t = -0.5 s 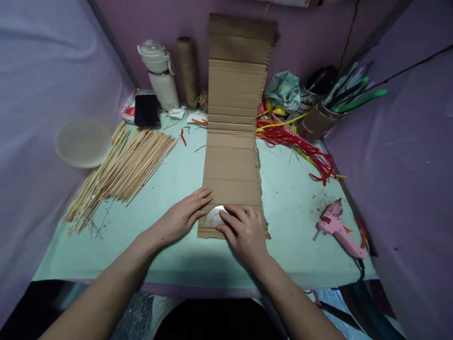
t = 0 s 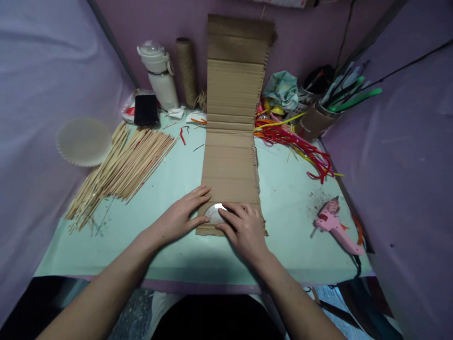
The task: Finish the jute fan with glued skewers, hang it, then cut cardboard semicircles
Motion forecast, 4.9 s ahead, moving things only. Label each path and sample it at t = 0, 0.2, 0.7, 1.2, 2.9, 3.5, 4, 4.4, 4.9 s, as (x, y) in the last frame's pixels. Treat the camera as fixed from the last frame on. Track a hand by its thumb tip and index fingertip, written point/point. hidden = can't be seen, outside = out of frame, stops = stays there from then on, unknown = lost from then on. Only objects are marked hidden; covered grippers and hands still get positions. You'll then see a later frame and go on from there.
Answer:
right hand: (219, 222)/(217, 211) (235, 218)/(225, 208) (232, 223)/(224, 214) (232, 223)/(223, 215) (226, 222)/(214, 217) (224, 221)/(214, 218) (224, 224)/(211, 218) (224, 225)/(213, 209) (230, 234)/(220, 215)

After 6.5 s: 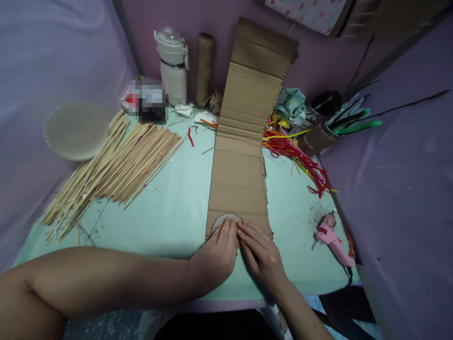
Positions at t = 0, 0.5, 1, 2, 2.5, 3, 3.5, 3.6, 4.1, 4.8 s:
bunch of red and yellow pipe cleaners: (296, 157) (296, 157) (296, 157) (296, 157) (296, 156) (289, 149) (306, 130) (305, 130) (297, 155) (287, 145)
left hand: (238, 249)/(237, 228) (241, 258)/(236, 227) (242, 260)/(234, 227) (239, 248)/(234, 225) (237, 249)/(234, 228) (239, 248)/(236, 230) (237, 249)/(235, 229) (237, 249)/(236, 230) (238, 247)/(236, 229) (238, 244)/(235, 228)
right hand: (244, 243)/(234, 233) (245, 243)/(234, 232) (281, 207)/(273, 200) (309, 168)/(307, 172) (307, 163)/(306, 163) (289, 151)/(293, 148) (312, 134)/(313, 135) (310, 136)/(311, 136) (284, 140)/(289, 135) (270, 94)/(269, 97)

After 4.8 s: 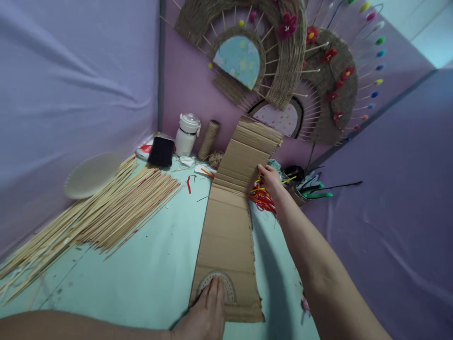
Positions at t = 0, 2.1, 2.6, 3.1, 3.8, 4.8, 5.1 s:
long brown cardboard strip: (229, 201) hidden (236, 193) stops
clear plastic protractor: (216, 288) (216, 288) (216, 288) (216, 288) (216, 288) (224, 287) (225, 295)
red and silver pen: hidden hidden hidden hidden hidden (303, 309) (263, 339)
left hand: (226, 315)/(224, 291) (222, 309)/(227, 287) (217, 310)/(223, 287) (215, 304)/(223, 286) (222, 320)/(226, 294) (216, 292)/(227, 300) (215, 297)/(225, 304)

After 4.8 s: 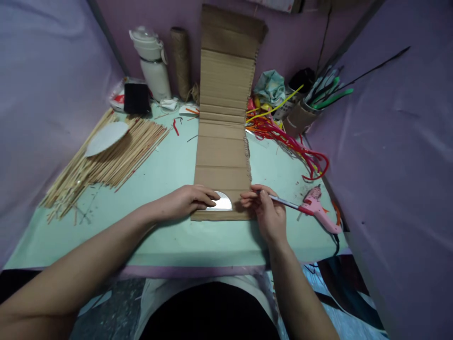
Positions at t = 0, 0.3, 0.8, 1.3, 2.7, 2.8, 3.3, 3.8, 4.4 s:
red and silver pen: (285, 202) (247, 226) (234, 220) (233, 221) (232, 220) (232, 220) (233, 222) (263, 181) (197, 188)
left hand: (208, 204)/(219, 209) (207, 207)/(217, 211) (208, 207)/(216, 210) (208, 208)/(215, 211) (208, 211)/(220, 211) (209, 211)/(220, 212) (222, 227)/(226, 207) stops
right hand: (261, 191)/(253, 188) (240, 205)/(233, 199) (230, 211)/(224, 210) (231, 211)/(227, 214) (230, 209)/(225, 207) (231, 209)/(224, 207) (231, 210)/(224, 207) (233, 181)/(226, 186) (191, 198)/(192, 208)

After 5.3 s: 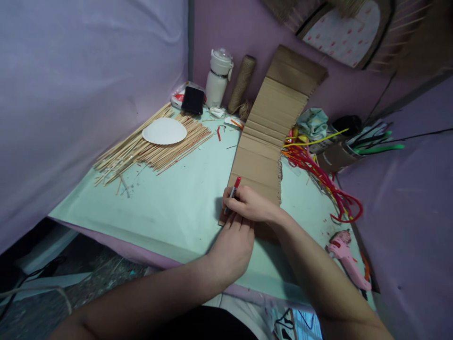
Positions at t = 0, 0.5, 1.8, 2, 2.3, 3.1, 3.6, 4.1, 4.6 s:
red and silver pen: (233, 193) (240, 186) (286, 223) (286, 237) (285, 251) (262, 244) (265, 244) (270, 248) (251, 234)
left hand: (245, 239)/(252, 216) (246, 237)/(251, 215) (246, 234)/(251, 217) (248, 233)/(252, 216) (249, 234)/(253, 217) (254, 226)/(256, 220) (242, 210)/(248, 208) stops
right hand: (226, 202)/(229, 211) (232, 193)/(231, 202) (274, 217)/(267, 218) (275, 229)/(268, 228) (275, 239)/(268, 237) (260, 236)/(257, 220) (259, 237)/(257, 221) (259, 234)/(248, 229) (242, 226)/(235, 227)

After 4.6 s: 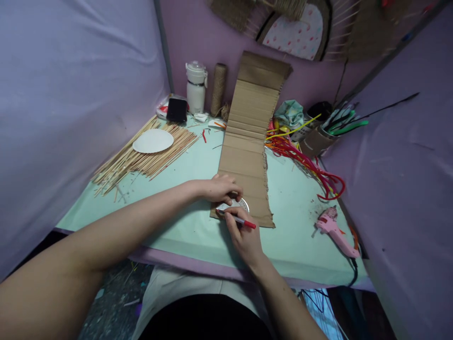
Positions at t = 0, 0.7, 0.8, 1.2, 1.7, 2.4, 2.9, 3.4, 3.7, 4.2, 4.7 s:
red and silver pen: (237, 219) (244, 220) (248, 221) (265, 222) (257, 221) (244, 218) (253, 219) (266, 220) (271, 221) (276, 221) (286, 219)
right hand: (228, 213)/(223, 215) (233, 214)/(229, 217) (237, 214)/(232, 218) (255, 215)/(250, 220) (246, 214)/(240, 217) (234, 213)/(229, 216) (243, 213)/(237, 217) (255, 214)/(249, 218) (261, 214)/(256, 220) (267, 214)/(261, 220) (278, 211)/(271, 215)

